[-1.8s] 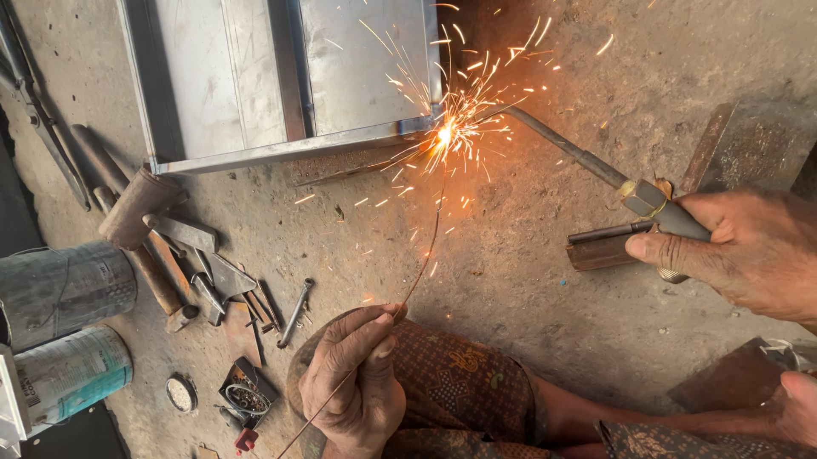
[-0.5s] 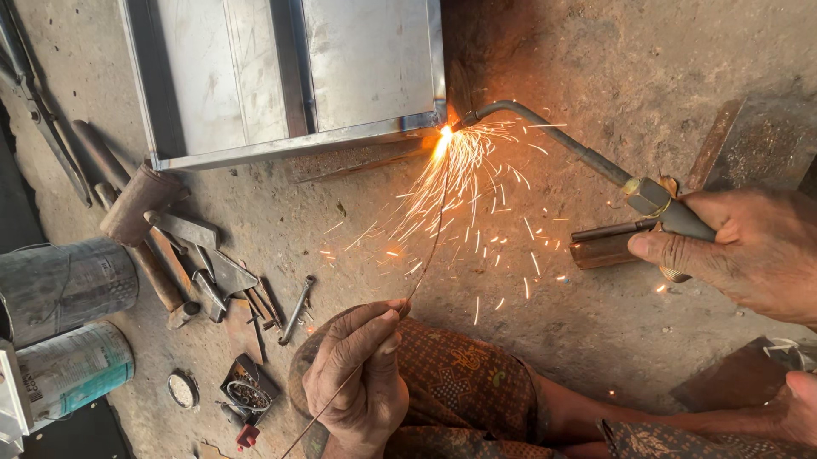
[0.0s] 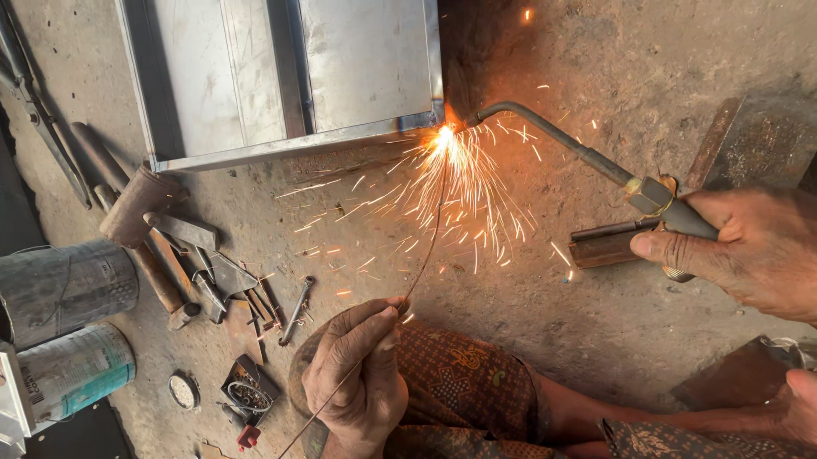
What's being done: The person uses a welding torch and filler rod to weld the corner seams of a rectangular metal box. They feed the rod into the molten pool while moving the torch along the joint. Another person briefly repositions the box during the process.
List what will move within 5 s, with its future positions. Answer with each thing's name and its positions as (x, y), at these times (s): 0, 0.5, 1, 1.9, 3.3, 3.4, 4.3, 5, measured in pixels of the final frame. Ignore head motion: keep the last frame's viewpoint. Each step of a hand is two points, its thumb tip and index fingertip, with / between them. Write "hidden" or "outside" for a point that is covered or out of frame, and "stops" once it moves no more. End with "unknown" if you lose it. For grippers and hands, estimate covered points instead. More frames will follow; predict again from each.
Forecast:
gas welding torch: (645, 194) (645, 193) (646, 196) (652, 199) (660, 192) (662, 193) (654, 192) (649, 192)
thin copper-colored filler rod: (398, 312) (398, 312) (399, 311) (408, 327) (393, 332) (390, 340) (394, 321) (396, 319)
left hand: (394, 325)/(391, 316) (397, 325)/(392, 315) (397, 324)/(391, 314) (412, 325)/(410, 314) (402, 329)/(399, 318) (398, 337)/(391, 327) (404, 322)/(396, 313) (401, 324)/(395, 314)
right hand: (636, 249)/(683, 267) (635, 247)/(688, 264) (644, 249)/(687, 261) (647, 248)/(673, 252) (646, 243)/(687, 261) (651, 244)/(695, 258) stops

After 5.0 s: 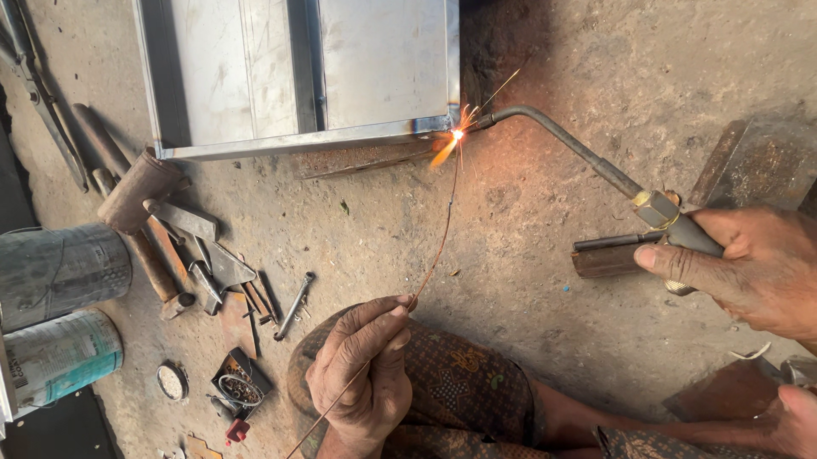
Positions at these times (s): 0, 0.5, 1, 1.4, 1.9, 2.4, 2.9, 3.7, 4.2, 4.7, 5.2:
gas welding torch: (651, 207) (651, 208) (649, 205) (648, 205) (645, 207) outside (680, 189) (661, 197) (760, 194) (797, 196) (803, 198)
thin copper-colored filler rod: (401, 319) (401, 319) (408, 326) (410, 325) (409, 323) (372, 342) (334, 360) (335, 358) (323, 390) (324, 403) (323, 401)
left hand: (406, 324)/(401, 314) (407, 323)/(401, 312) (419, 325)/(412, 312) (421, 322)/(414, 310) (419, 322)/(411, 311) (391, 288)/(388, 274) (412, 302)/(413, 294) (419, 302)/(417, 292) (420, 320)/(410, 311) stops
right hand: (638, 259)/(692, 277) (637, 257)/(690, 274) (642, 257)/(686, 271) (636, 255)/(687, 276) (638, 258)/(682, 274) (733, 220)/(782, 244) (662, 247)/(707, 265) (664, 260)/(708, 267) (750, 280)/(747, 239) (766, 284)/(773, 247) (780, 288)/(796, 242)

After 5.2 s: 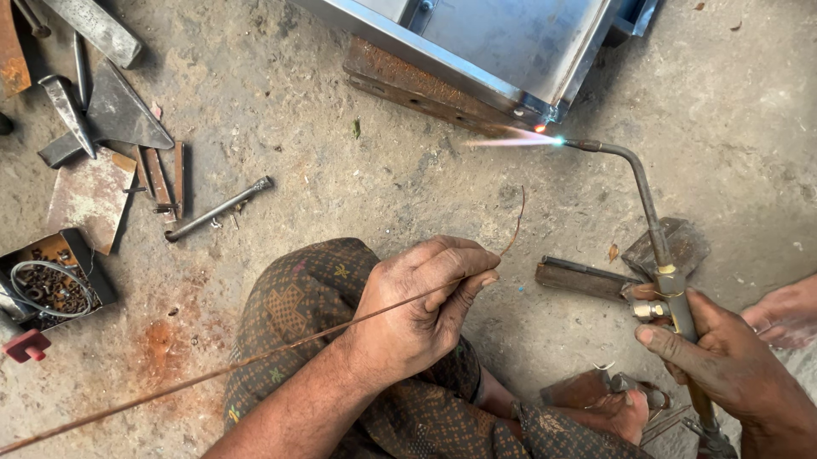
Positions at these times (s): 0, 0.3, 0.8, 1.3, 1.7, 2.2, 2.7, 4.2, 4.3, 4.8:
gas welding torch: (669, 279) (667, 277) (652, 270) (658, 272) (657, 270) (659, 269) (654, 268) stops
thin copper-colored filler rod: (338, 328) (338, 325) (343, 326) (344, 324) (346, 308) (344, 298) (344, 291) (335, 239) (337, 237) (340, 245)
left hand: (493, 276)/(494, 263) (490, 270)/(489, 260) (497, 274)/(494, 258) (497, 272)/(497, 256) (502, 268)/(499, 254) (502, 266)/(500, 252) (500, 264)/(498, 248) (474, 221)/(472, 208) stops
right hand: (642, 329)/(647, 304) (638, 327)/(647, 298) (615, 314)/(643, 284) (615, 311)/(655, 304) (615, 310)/(653, 300) (620, 309)/(655, 306) (617, 309)/(648, 301) (612, 308)/(638, 295) stops

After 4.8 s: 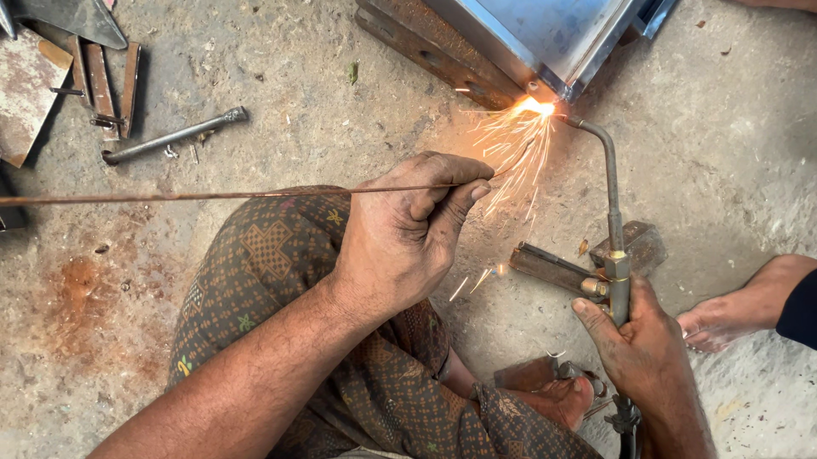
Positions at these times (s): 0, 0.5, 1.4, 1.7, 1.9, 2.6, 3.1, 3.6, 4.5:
right hand: (579, 300)/(600, 293) (580, 303)/(601, 281) (576, 300)/(601, 281) (574, 301)/(600, 282) (575, 298)/(601, 274) (578, 302)/(601, 278) (578, 300)/(598, 280) (577, 302)/(600, 290) (581, 301)/(600, 283)

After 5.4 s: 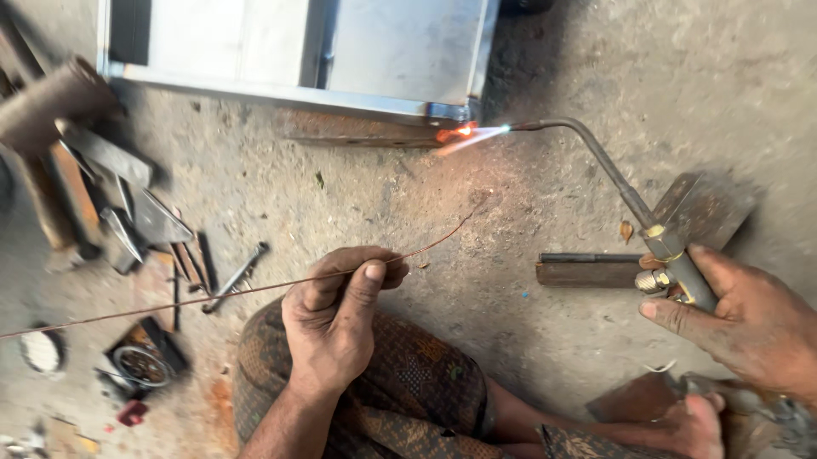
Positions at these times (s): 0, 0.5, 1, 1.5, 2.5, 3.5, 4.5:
gas welding torch: (663, 241) (615, 243) (612, 240) (619, 241) outside (595, 268) (593, 260)
thin copper-colored filler rod: (262, 288) (259, 280) (259, 278) (260, 279) (96, 405) (121, 317) (116, 314)
left hand: (374, 270)/(384, 256) (368, 268)/(376, 254) (368, 266)/(377, 254) (370, 266)/(380, 254) outside (226, 321)/(239, 310) (225, 328)/(239, 315)
right hand: (644, 309)/(654, 278) (601, 308)/(608, 261) (595, 304)/(603, 270) (610, 309)/(612, 267) (782, 384)/outside (559, 327)/(603, 302) (555, 316)/(598, 308)

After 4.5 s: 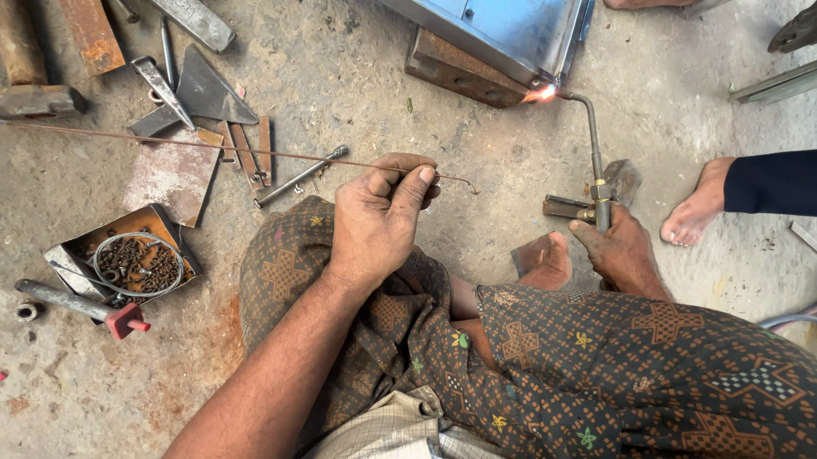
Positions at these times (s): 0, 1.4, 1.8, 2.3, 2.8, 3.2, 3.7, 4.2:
gas welding torch: (600, 189) (598, 189) (598, 188) (597, 190) (634, 213) (726, 226) (779, 265) (725, 241)
thin copper-colored filler rod: (268, 153) (268, 152) (269, 153) (268, 153) (257, 152) (260, 153) (257, 207) (245, 180)
left hand: (427, 174)/(429, 169) (425, 173)/(430, 167) (425, 173)/(428, 168) (426, 172)/(430, 168) (420, 168)/(424, 164) (426, 160)/(429, 154) (454, 189)/(460, 173) (415, 148)/(421, 135)
right hand: (573, 224)/(590, 223) (572, 224)/(586, 222) (571, 223)/(585, 220) (571, 225)/(586, 223) (608, 251)/(617, 241) (693, 268)/(697, 251) (723, 299)/(734, 276) (689, 287)/(693, 259)

